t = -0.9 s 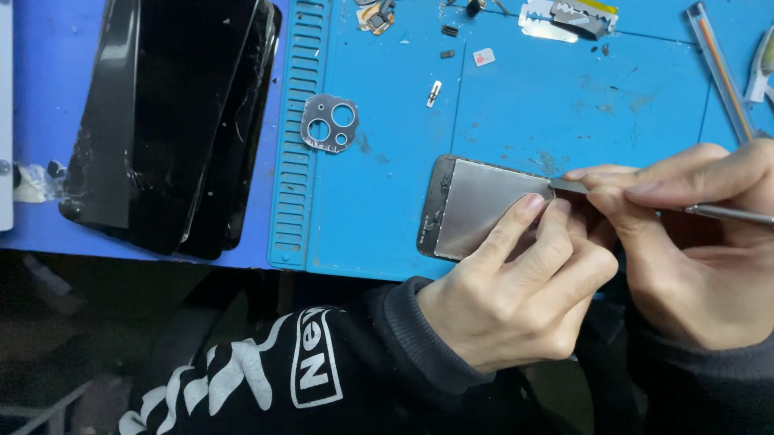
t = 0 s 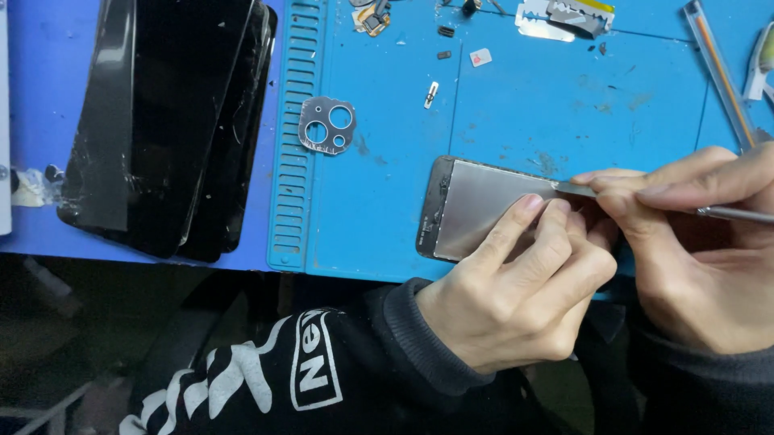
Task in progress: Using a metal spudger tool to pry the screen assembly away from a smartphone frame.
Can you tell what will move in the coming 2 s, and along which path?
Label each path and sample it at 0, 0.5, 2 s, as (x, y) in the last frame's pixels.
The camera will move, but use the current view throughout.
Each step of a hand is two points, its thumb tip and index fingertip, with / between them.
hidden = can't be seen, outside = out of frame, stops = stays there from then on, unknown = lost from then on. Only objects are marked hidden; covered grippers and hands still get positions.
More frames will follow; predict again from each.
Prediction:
right hand: (614, 175)/(623, 202) (604, 178)/(623, 196) (619, 165)/(633, 184)

